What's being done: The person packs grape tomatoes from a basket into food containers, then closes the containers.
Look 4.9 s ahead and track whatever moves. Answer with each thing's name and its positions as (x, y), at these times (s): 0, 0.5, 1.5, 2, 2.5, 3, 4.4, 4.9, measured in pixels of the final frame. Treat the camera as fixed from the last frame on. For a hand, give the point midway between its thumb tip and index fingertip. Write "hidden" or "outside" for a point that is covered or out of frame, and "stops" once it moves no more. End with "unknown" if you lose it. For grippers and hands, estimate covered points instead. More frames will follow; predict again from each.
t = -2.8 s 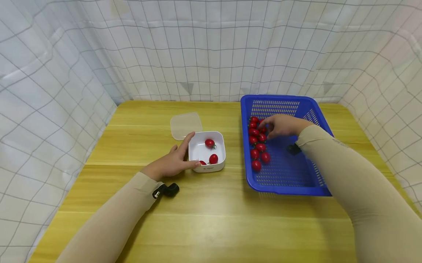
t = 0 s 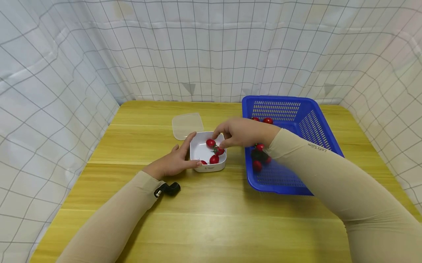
right hand: (209, 144) (213, 141) (247, 129) (244, 130) (243, 130) (245, 131) stops

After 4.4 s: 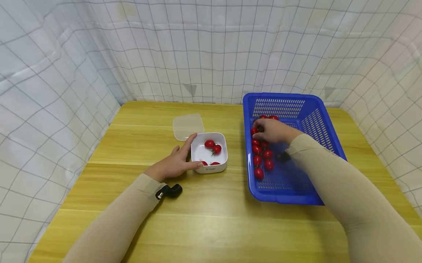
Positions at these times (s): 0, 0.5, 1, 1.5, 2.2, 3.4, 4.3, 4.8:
red grape tomato: (255, 131) (253, 131) (255, 123) (243, 119) (216, 138) (215, 144) (215, 149) (215, 145)
right hand: (247, 135) (247, 134) (248, 128) (236, 124) (210, 143) (210, 149) (209, 153) (209, 150)

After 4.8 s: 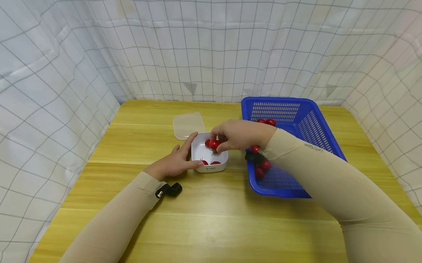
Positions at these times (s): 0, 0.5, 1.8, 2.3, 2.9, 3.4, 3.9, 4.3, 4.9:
red grape tomato: (215, 145) (211, 141) (199, 152) stops
red grape tomato: hidden hidden (257, 128) (258, 122) (245, 116) (229, 128) (227, 133) (226, 136) (225, 137)
right hand: (208, 149) (204, 145) (248, 130) (248, 126) (235, 120) (220, 133) (218, 137) (217, 139) (217, 141)

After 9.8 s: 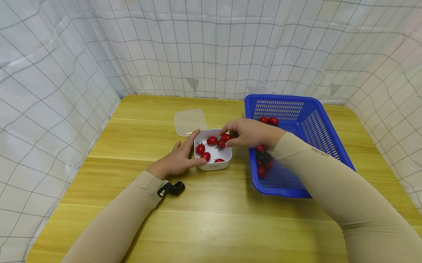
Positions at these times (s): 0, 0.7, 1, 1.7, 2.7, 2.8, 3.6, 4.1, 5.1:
red grape tomato: (226, 137) (224, 142) (224, 141) (248, 111) (254, 113) (247, 115) (213, 150) stops
right hand: (216, 141) (215, 145) (215, 143) (239, 115) (244, 117) (239, 119) (212, 124) (264, 119) (267, 124)

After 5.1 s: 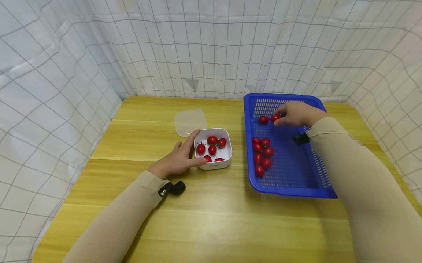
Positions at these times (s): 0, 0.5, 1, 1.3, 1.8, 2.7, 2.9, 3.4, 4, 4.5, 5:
red grape tomato: (276, 118) (240, 124) (221, 135) (220, 135) (222, 151) stops
right hand: (266, 123) (232, 129) (213, 140) (212, 139) (213, 137) (253, 117) (255, 123) (256, 130) (261, 141) (258, 150) (245, 139)

